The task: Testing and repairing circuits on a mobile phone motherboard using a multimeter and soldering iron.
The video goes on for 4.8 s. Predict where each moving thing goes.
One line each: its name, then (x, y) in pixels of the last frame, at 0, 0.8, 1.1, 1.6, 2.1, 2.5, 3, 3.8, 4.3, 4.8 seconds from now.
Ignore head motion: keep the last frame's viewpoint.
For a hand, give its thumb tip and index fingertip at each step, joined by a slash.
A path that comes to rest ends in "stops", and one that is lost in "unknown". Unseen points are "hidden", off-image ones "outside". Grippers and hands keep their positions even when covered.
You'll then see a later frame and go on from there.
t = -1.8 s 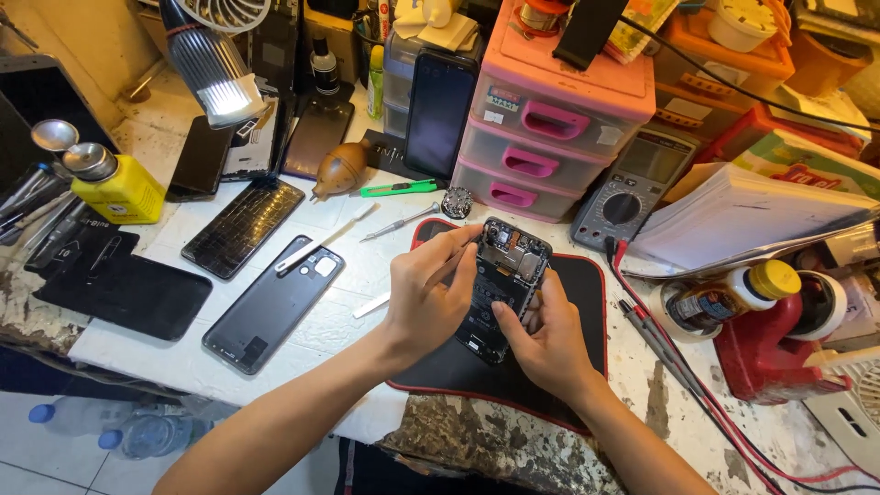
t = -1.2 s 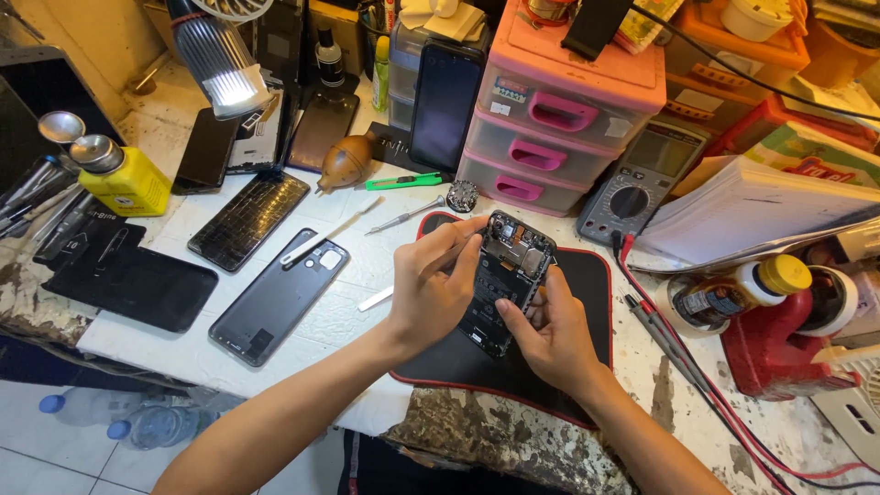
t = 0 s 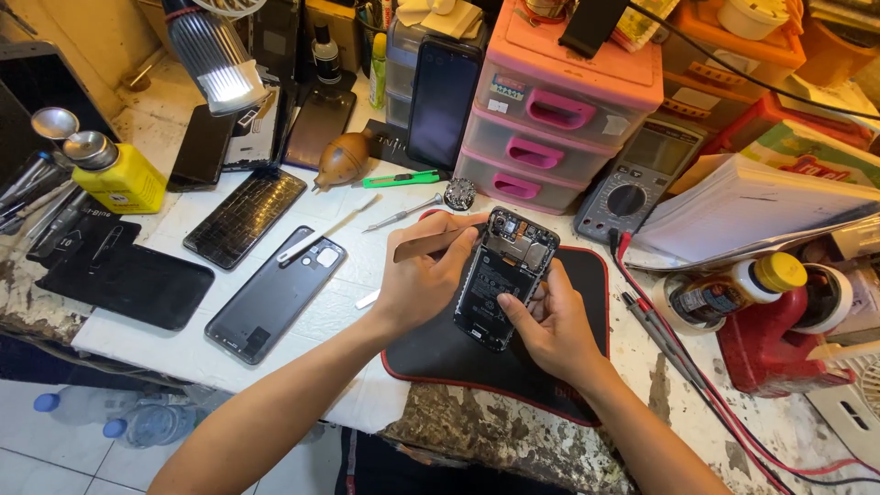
opened phone chassis with battery: (505, 279) (507, 277) (509, 276) (508, 278) (515, 281) (524, 281) stops
flat metal pry tool: (432, 245) (433, 242) (427, 238) (420, 223) (347, 169) (345, 182) (341, 201) stops
left hand: (475, 223)/(478, 236) (477, 221)/(481, 231) (474, 221)/(479, 232) (464, 220)/(466, 228) (323, 201)/(327, 193) (354, 186)/(346, 182) (486, 232)/(492, 229) (488, 233)/(502, 203) (489, 231)/(498, 210) (496, 246)/(501, 212)
right hand: (506, 295)/(513, 262) (507, 288)/(512, 257) (507, 286)/(514, 255) (507, 286)/(512, 245) (512, 287)/(520, 242) (514, 286)/(521, 244) (514, 284)/(519, 248) (509, 286)/(519, 251) (511, 286)/(520, 250) (512, 282)/(522, 245)

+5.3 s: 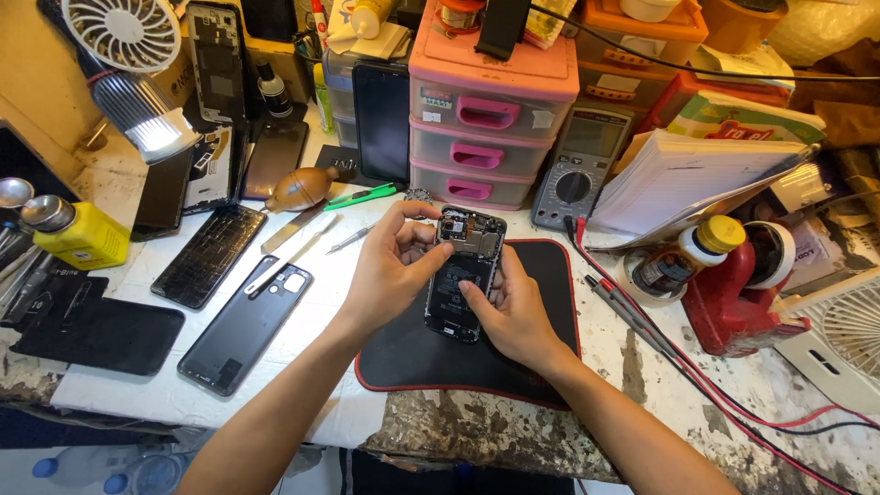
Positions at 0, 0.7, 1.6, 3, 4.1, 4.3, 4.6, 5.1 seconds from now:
opened phone chassis with battery: (465, 274) (461, 274) (449, 280) (502, 302) stops
phone motherboard: (470, 232) (468, 233) (401, 195) (496, 295) (479, 252) stops
left hand: (445, 249)/(436, 214) (444, 251)/(424, 210) (392, 214)/(368, 196) (465, 302)/(488, 315) (476, 281)/(472, 280) stops
right hand: (464, 283)/(468, 247) (461, 283)/(472, 243) (463, 283)/(473, 238) (503, 285)/(497, 253) (485, 274)/(501, 238) (485, 274)/(502, 239) (483, 274)/(499, 239) (492, 265)/(504, 240)

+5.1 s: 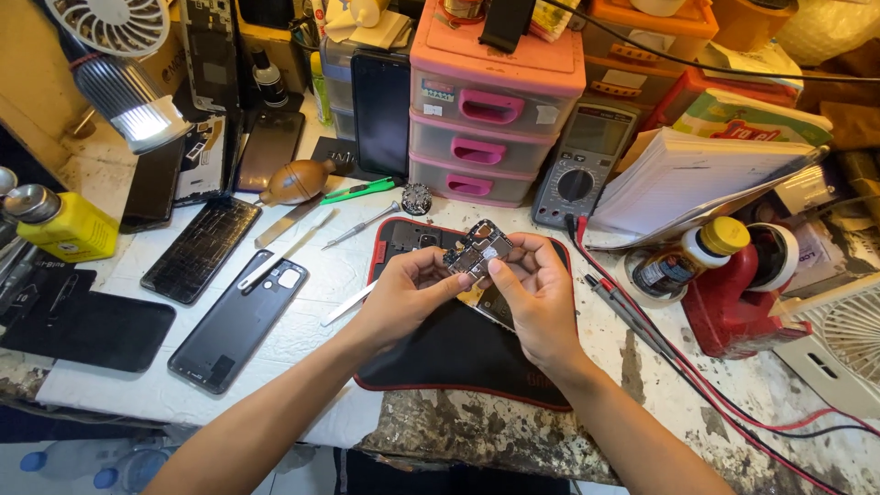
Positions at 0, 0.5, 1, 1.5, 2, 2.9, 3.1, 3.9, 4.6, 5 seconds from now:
opened phone chassis with battery: (494, 304) (493, 295) (490, 323) (486, 328) (486, 327) (488, 321) (488, 319) (497, 322) stops
phone motherboard: (478, 250) (377, 208) (396, 213) (481, 204) (484, 200) (437, 198) (435, 204) (499, 236) (503, 234) (485, 208)
left hand: (476, 277)/(472, 277) (364, 217)/(354, 216) (378, 225)/(371, 222) (465, 204)/(461, 200) (469, 206)/(461, 207) (422, 213)/(415, 216) (424, 219)/(419, 223) (423, 251)/(427, 239) (420, 226)/(413, 250) (414, 227)/(417, 247)
right hand: (491, 263)/(504, 238) (484, 317)/(491, 259) (491, 357)/(471, 279) (485, 367)/(466, 287) (484, 367)/(468, 287) (481, 356)/(485, 274) (477, 353)/(484, 271) (509, 251)/(509, 251) (514, 239)/(517, 234) (495, 204)/(492, 192)

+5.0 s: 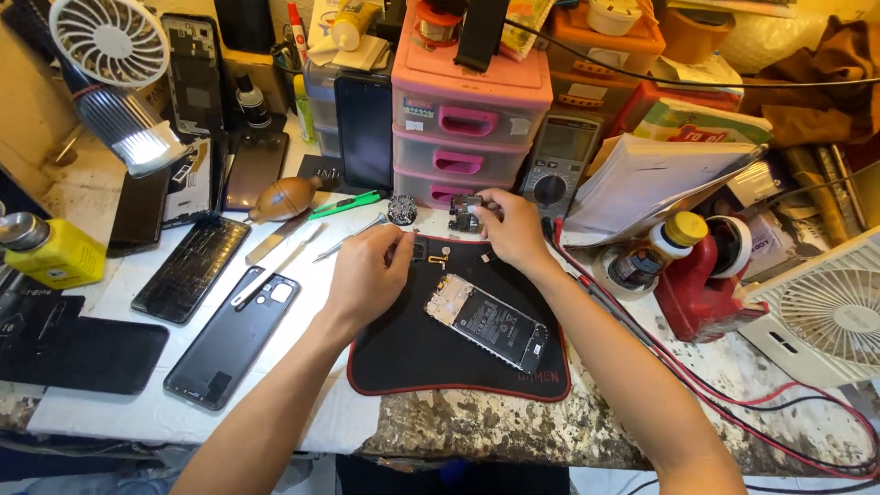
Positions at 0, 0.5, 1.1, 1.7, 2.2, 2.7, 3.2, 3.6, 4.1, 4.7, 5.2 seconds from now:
multimeter probe with red lead: (605, 301) (605, 301) hidden hidden (608, 300) (621, 309) (621, 309) (621, 309) (600, 305) (577, 294) (450, 280)
multimeter probe with black lead: (599, 304) (599, 304) hidden hidden (599, 302) (611, 308) (611, 308) (611, 308) (591, 307) (561, 294) (427, 271)
stack of notebooks and papers: (652, 186) (652, 186) (652, 186) (652, 186) (652, 186) (673, 169) (675, 164) (661, 168) (682, 167) (661, 176) (661, 176)
left hand: (403, 235)/(407, 254) (407, 236)/(411, 251) (412, 245)/(411, 258) (403, 237)/(404, 259) (444, 266)/(444, 257) (611, 228)/(601, 149) (651, 161)/(628, 135) (629, 166)/(604, 166) (649, 195)/(626, 203) (549, 264)/(563, 249) (449, 245)/(427, 247)
right hand: (477, 210)/(474, 199) (492, 199)/(495, 196) (546, 201)/(547, 191) (554, 233)/(565, 244) (615, 321)/(613, 293) (623, 202)/(628, 198) (684, 192)/(684, 186) (630, 287)/(632, 281) (595, 325)/(615, 319) (558, 276)/(535, 279) (453, 291)/(433, 277)

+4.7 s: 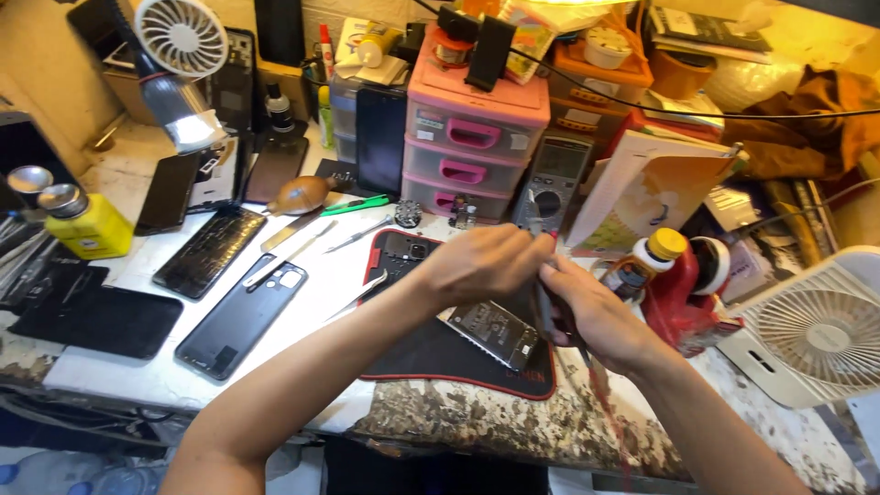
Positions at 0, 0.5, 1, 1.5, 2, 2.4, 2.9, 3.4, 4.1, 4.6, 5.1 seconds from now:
opened phone chassis with battery: (488, 329) (488, 329) (488, 329) (488, 329) (488, 329) (488, 329) (488, 329) (475, 330) (475, 340) stops
multimeter probe with red lead: (560, 289) (444, 267) (496, 246) (531, 273) (489, 279) (488, 282) (480, 278) (504, 282) (489, 273) stops
multimeter probe with black lead: (546, 290) (425, 261) (402, 282) (396, 261) (435, 275) (436, 277) (449, 276) (495, 279) (466, 266) (456, 271) (458, 271)
left hand: (533, 255)/(547, 243) (446, 239)/(426, 239) (434, 250)/(438, 242) (432, 270)/(432, 262) (449, 293)/(446, 301) (449, 293)/(443, 295) (447, 294)/(447, 280) (428, 301)/(418, 292) (443, 291)/(449, 287) stops
right hand: (543, 272)/(523, 276) (447, 279)/(430, 265) (487, 258)/(487, 223) (502, 264)/(495, 265) (449, 298)/(451, 296) (452, 306)/(452, 290) (448, 304)/(447, 290) (468, 288)/(468, 286) (456, 287)/(457, 280) (452, 286)/(452, 281) (452, 290)/(450, 287)

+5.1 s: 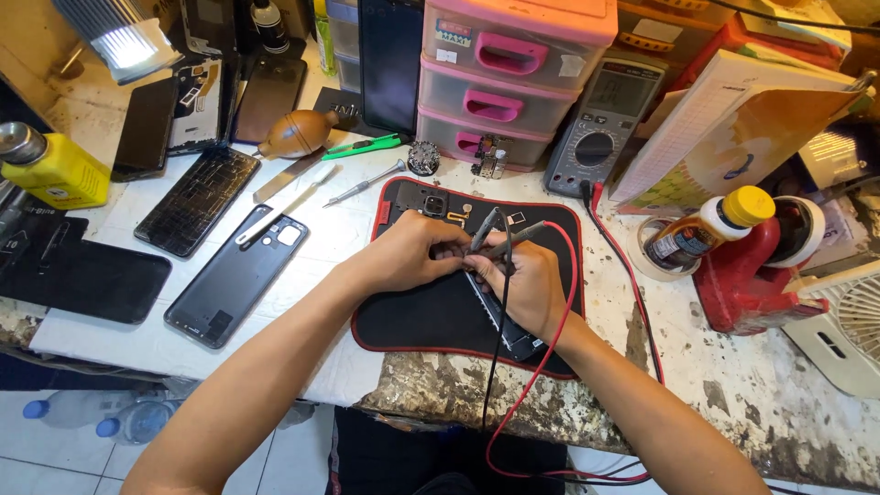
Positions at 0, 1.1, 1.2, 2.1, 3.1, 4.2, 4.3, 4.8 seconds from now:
left hand: (462, 262)/(469, 256) (461, 265)/(464, 261) (462, 264)/(465, 260) (462, 263)/(468, 256) (460, 263)/(467, 258) (440, 311)/(459, 297) stops

